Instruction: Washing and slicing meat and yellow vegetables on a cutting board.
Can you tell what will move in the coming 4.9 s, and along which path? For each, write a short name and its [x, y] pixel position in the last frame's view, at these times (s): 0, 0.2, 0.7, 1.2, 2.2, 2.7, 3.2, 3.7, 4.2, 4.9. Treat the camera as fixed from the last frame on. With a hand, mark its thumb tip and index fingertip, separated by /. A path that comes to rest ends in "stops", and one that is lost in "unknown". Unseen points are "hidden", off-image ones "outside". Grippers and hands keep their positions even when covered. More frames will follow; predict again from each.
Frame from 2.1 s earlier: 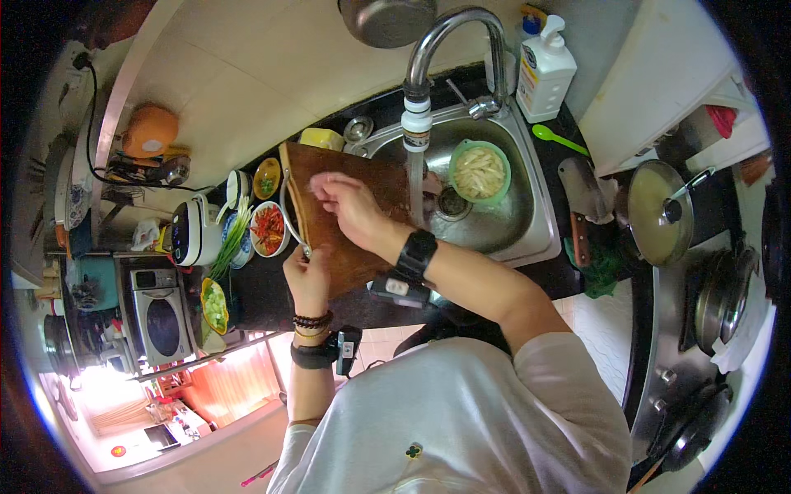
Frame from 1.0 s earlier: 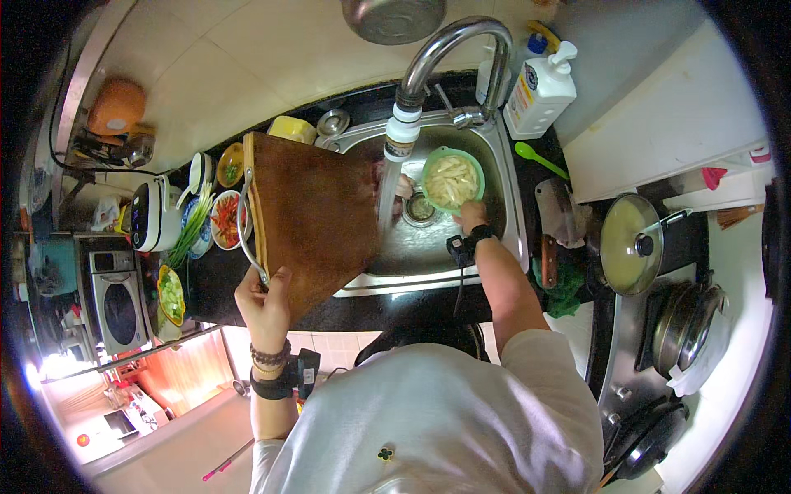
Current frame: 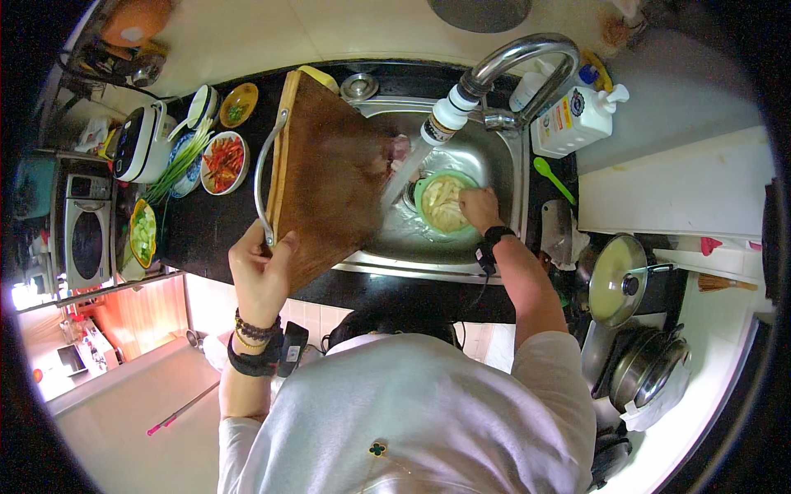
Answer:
wooden cutting board: [328, 179] [327, 177] [321, 184] [293, 199] [289, 194] [299, 198] [289, 198] [274, 172] [266, 191] [339, 163]
white cloth: hidden hidden hidden hidden [576, 252] [568, 236] [554, 267] [351, 259] [327, 221] [376, 196]
left hand: [289, 235]/[290, 230] [288, 236]/[289, 231] [277, 245]/[276, 237] [231, 258]/[223, 236] [223, 248]/[222, 226] [235, 250]/[236, 235] [236, 239]/[234, 231] [208, 176]/[215, 160] [206, 155]/[212, 163] [259, 280]/[252, 245]
right hand: [464, 201]/[465, 202] [451, 201]/[456, 203] [440, 145]/[438, 139] [429, 212]/[432, 196] [549, 277]/[567, 274] [558, 257]/[557, 258] [572, 250]/[577, 256] [337, 282]/[332, 271] [323, 238]/[324, 221] [369, 206]/[372, 192]

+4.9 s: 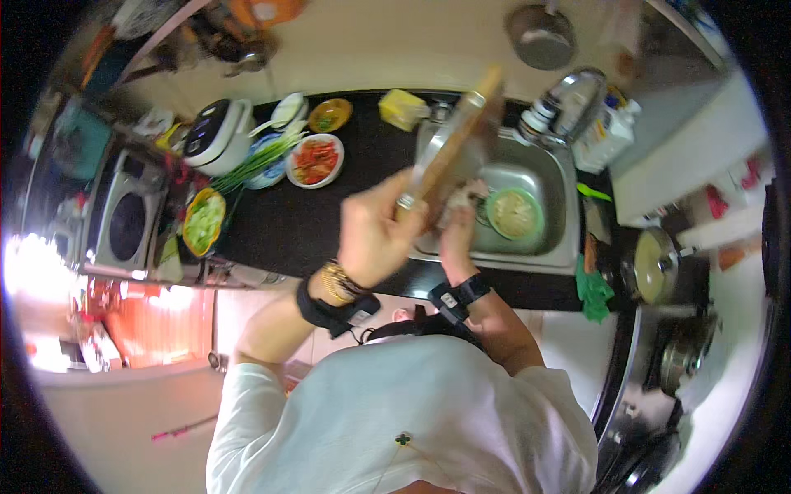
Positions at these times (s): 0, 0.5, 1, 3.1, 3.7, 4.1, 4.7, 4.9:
wooden cutting board: [457, 151] [463, 209] [319, 238] stops
cleaver with wooden handle: [595, 231] [595, 231] [595, 231] [595, 231] [595, 231] [597, 238] [472, 213] [478, 210]
white cloth: [460, 200] [440, 208] [421, 217] [527, 277] [603, 258] [608, 266] stops
left hand: [419, 207]/[419, 176] [396, 278]/[399, 242] [268, 305]/[271, 291] [258, 250]/[247, 254] [492, 256]/[490, 255] [498, 252]/[493, 253] [474, 219]/[476, 222] [488, 226]/[488, 216]
right hand: [455, 208]/[455, 198] [473, 205]/[464, 205] [419, 195]/[419, 197] [526, 290]/[529, 281] [595, 276]/[603, 265] [589, 261]/[597, 252] [506, 226]/[508, 221] [482, 244]/[479, 211]

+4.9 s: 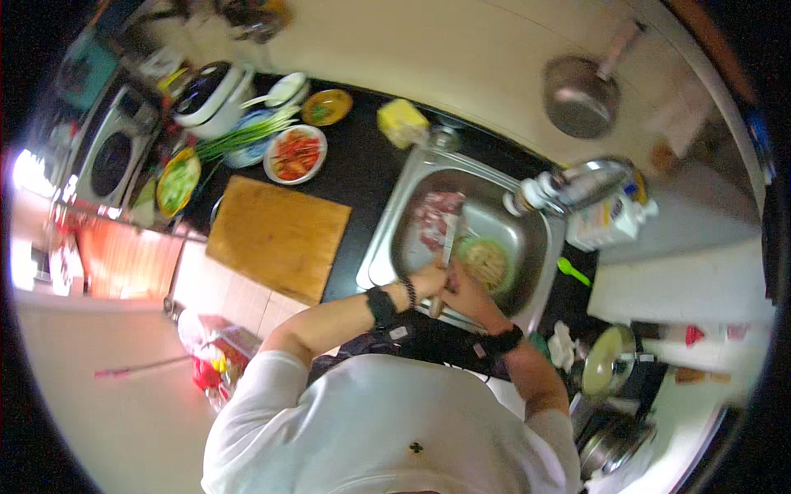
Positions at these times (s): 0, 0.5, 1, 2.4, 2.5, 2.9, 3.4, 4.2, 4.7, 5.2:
green colander of pale vegetable strips: [483, 263] [483, 263] [485, 260] [492, 242] [494, 243] [501, 247] stops
cleaver with wooden handle: [446, 256] [340, 237] [261, 226] stops
left hand: [452, 273]/[456, 261] [326, 261]/[341, 256] [258, 248]/[261, 247] [347, 229]/[360, 224] [374, 220]/[386, 216] [442, 232]/[447, 225] [456, 225]/[459, 214] [461, 228]/[465, 221] [453, 236]/[456, 241] [459, 243]/[461, 245]
right hand: [437, 292]/[447, 257] [436, 285]/[439, 264] [503, 275]/[504, 277] [494, 271]/[498, 266] [490, 278]/[496, 271] [521, 240]/[530, 225] [540, 191]/[554, 177] [541, 193]/[549, 171] [541, 190]/[549, 171] [538, 196]/[541, 188]

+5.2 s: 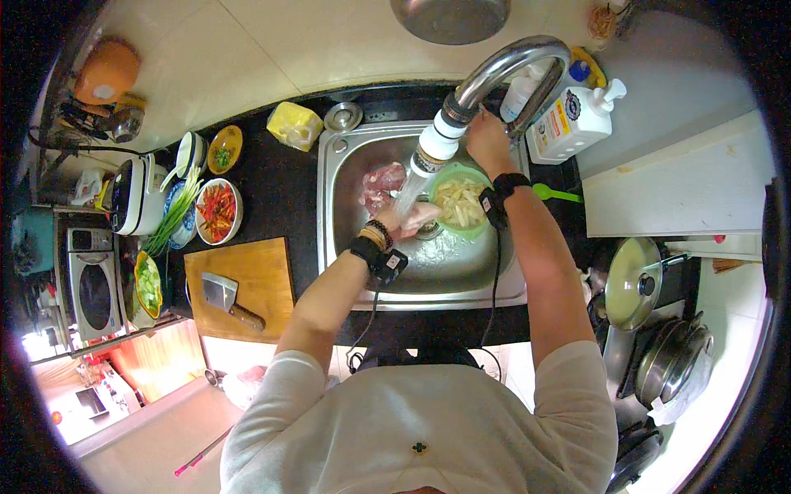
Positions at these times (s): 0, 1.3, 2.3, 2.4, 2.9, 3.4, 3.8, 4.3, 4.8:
white cloth: [580, 285] [580, 285] [580, 285] [580, 285] [580, 285] [531, 304] [350, 303] [562, 273] [562, 272]
green cloth: [543, 316] [543, 316] [543, 316] [543, 316] [543, 316] [523, 333] [408, 323] [513, 311] [512, 309]
raw meat pieces: [395, 198] [408, 238] [399, 217] [404, 211] [393, 219] [384, 200] [389, 212] [386, 191] [377, 194]
chrome faucet lever: [481, 115] [476, 104] [473, 98] [478, 97] [484, 109] stops
left hand: [418, 213]/[422, 213] [389, 242]/[385, 239] [406, 201]/[397, 201] [398, 204]/[387, 198] [379, 225]/[378, 217] [374, 197]/[376, 187] [378, 213]/[378, 201] [377, 189]/[374, 179] [370, 185]/[367, 174]
right hand: [478, 127]/[477, 116] [476, 126]/[476, 92] [470, 115]/[469, 86] [460, 115]/[460, 106] [454, 202]/[448, 174] [507, 303]/[514, 295] [350, 325]/[345, 309] [527, 277]/[547, 263] [527, 274]/[546, 261]

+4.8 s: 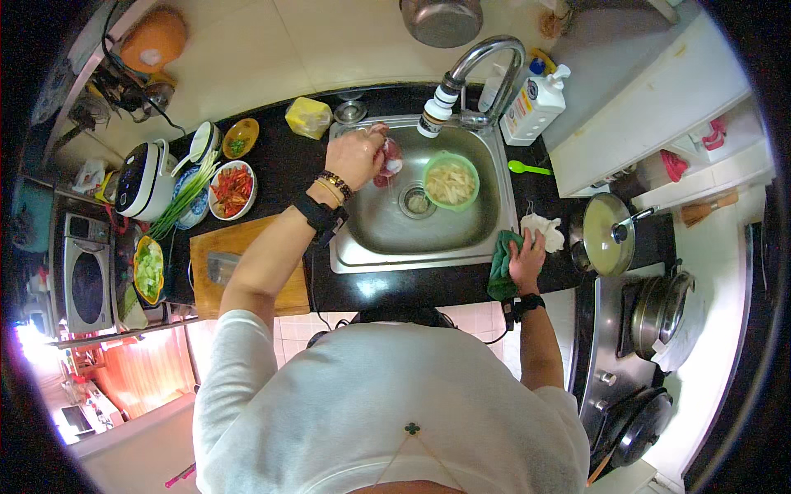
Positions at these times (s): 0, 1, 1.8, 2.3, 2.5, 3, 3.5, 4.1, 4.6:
cleaver with wooden handle: [222, 268] [222, 268] [222, 268] [222, 268] [222, 268] [222, 268] [222, 268] [222, 268] [244, 274]
raw meat pieces: [386, 158] [385, 164] [224, 258] [220, 268] [220, 268] [220, 268] [220, 268] [220, 268] [223, 262]
small piece of red meat: hidden [395, 182] [378, 184] [378, 184] [378, 184] [393, 179] [368, 210] [253, 250] [227, 259]
left hand: [380, 152]/[376, 144] [376, 158]/[371, 153] [228, 264]/[226, 258] [213, 254]/[210, 248] [310, 236]/[317, 215] [400, 194]/[382, 185] [369, 211]/[361, 207] [254, 259]/[247, 245] [244, 263]/[224, 247]
right hand: [512, 243]/[528, 228] [513, 242]/[529, 229] [527, 237]/[537, 225] [531, 239]/[542, 230] [524, 238]/[535, 226] [512, 250]/[528, 236] [507, 246]/[525, 230] [468, 222]/[473, 202] [276, 296]/[272, 279]

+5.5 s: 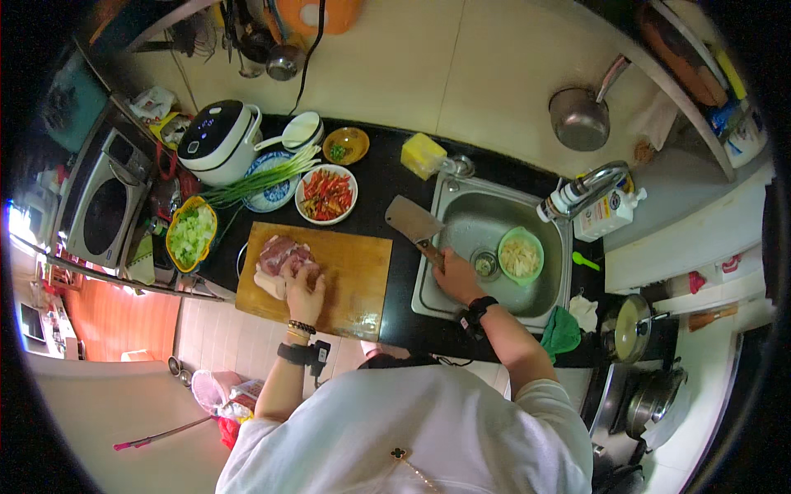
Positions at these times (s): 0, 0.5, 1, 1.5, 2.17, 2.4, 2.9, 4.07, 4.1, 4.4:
yellow vegetable block: [421, 156] [418, 157] [422, 273] [467, 298] [494, 282] [511, 273] [507, 275] [448, 227] [444, 225] [465, 250]
clear plastic bag: [429, 161] [425, 158] [428, 259] [484, 275] [495, 285] [502, 284] [492, 294] [560, 260] [565, 258] [519, 242]
left hand: [318, 277]/[312, 269] [315, 291]/[312, 285] [397, 272]/[391, 260] [475, 274]/[468, 276] [462, 257]/[458, 265] [458, 275]/[456, 279] [459, 272]/[460, 270] [414, 216]/[450, 206] [409, 213]/[445, 202] [439, 229]/[473, 226]
right hand: [435, 267]/[444, 253] [430, 157]/[438, 153] [440, 211]/[446, 221] [509, 280]/[498, 269] [516, 276]/[490, 263] [506, 274]/[493, 270] [531, 260]/[505, 253] [602, 280]/[603, 249] [608, 282]/[611, 251] [512, 266]/[524, 226]

